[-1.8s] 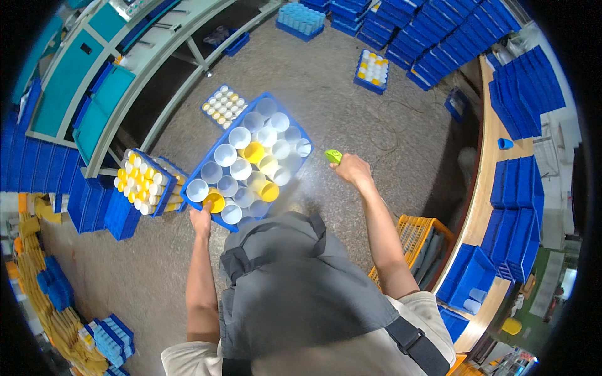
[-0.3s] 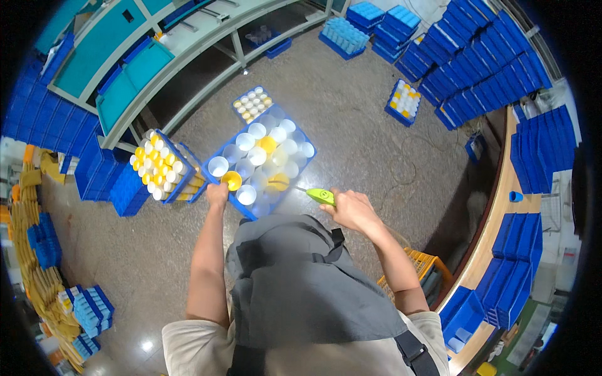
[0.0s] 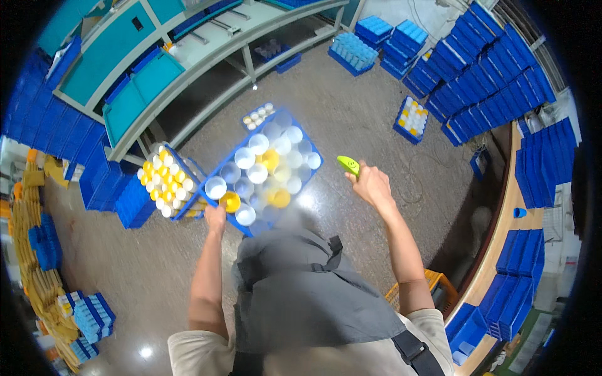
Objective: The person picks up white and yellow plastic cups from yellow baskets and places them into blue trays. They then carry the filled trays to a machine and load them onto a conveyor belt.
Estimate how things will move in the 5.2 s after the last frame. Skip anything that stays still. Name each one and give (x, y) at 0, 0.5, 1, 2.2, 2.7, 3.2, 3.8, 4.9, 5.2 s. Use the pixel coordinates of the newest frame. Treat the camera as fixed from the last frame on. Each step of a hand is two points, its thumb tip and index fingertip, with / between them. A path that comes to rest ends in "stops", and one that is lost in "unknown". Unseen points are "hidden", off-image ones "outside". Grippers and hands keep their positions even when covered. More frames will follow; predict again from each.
blue tray of white and yellow cups: (262, 172) (185, 123) (153, 72) stops
blue tray of white and yellow cups: (412, 119) (412, 119) (412, 119) (412, 119) (411, 119) (410, 102) (418, 108) (418, 174) (432, 191)
lime green air blow gun: (349, 165) (291, 127) (296, 110) (428, 139) (438, 182) (454, 183) (438, 124) (460, 156) (468, 184)
left hand: (225, 201)/(220, 202) (172, 159)/(175, 159) (168, 88)/(168, 94) (378, 115)/(374, 115) (405, 137)/(400, 139) (399, 102)/(393, 105) (394, 116)/(380, 111) (384, 209)/(375, 207) (400, 223)/(391, 220)
right hand: (348, 177)/(359, 172) (286, 133)/(299, 130) (288, 118)/(303, 112) (424, 136)/(424, 136) (429, 173)/(423, 178) (449, 176)/(448, 183) (443, 128)/(442, 129) (464, 164)/(465, 163) (472, 191)/(471, 187)

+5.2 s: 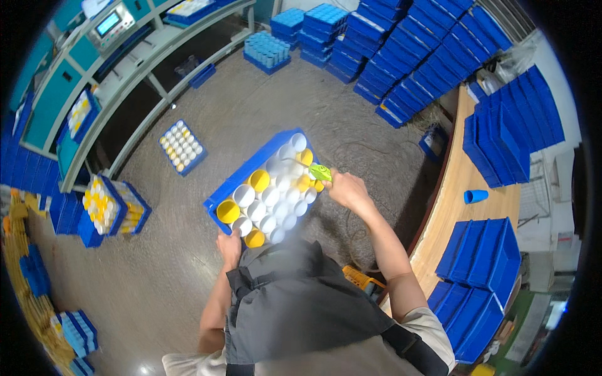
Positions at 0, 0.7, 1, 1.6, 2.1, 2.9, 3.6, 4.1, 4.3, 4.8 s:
blue tray of white and yellow cups: (268, 190) (279, 208) (272, 203) (264, 202) (263, 201) (249, 200) (247, 204) (250, 199) (251, 197) (202, 201)
lime green air blow gun: (320, 173) (306, 223) (312, 234) (336, 191) (341, 197) (317, 224) (308, 242) (357, 208) (357, 198) (429, 247)
left hand: (236, 230)/(229, 227) (249, 230)/(228, 225) (241, 227)/(224, 226) (233, 240)/(232, 243) (228, 241)/(231, 243) (222, 234)/(223, 238) (224, 233)/(224, 238) (222, 240)/(223, 242) (221, 241)/(222, 240) (190, 253)/(189, 250)
right hand: (325, 183)/(332, 176) (314, 237)/(320, 227) (320, 242)/(326, 234) (339, 199)/(346, 195) (344, 204)/(349, 200) (324, 231)/(330, 224) (319, 249)/(325, 238) (360, 221)/(368, 214) (361, 213)/(368, 207) (425, 240)/(437, 237)

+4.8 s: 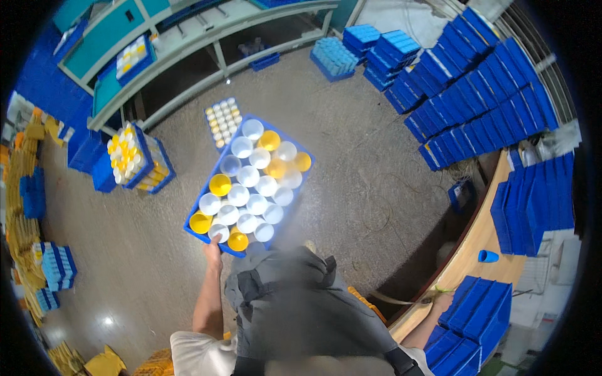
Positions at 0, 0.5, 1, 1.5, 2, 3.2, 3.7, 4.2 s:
blue tray of white and yellow cups: (249, 187) (180, 150) (130, 134) (103, 119) (104, 95) outside hidden hidden
left hand: (219, 235)/(218, 231) (151, 198)/(152, 196) (120, 165)/(122, 167) (99, 139)/(103, 142) (98, 110)/(103, 112) outside (209, 5)/(214, 6) (273, 3)/(273, 8)
right hand: (439, 283)/(450, 284) (185, 135)/(179, 104) (98, 66)/(94, 60) (88, 33)/(88, 32) (92, 21)/(91, 20) (194, 27)/(202, 22) (246, 82)/(245, 90) (298, 47)/(303, 53)

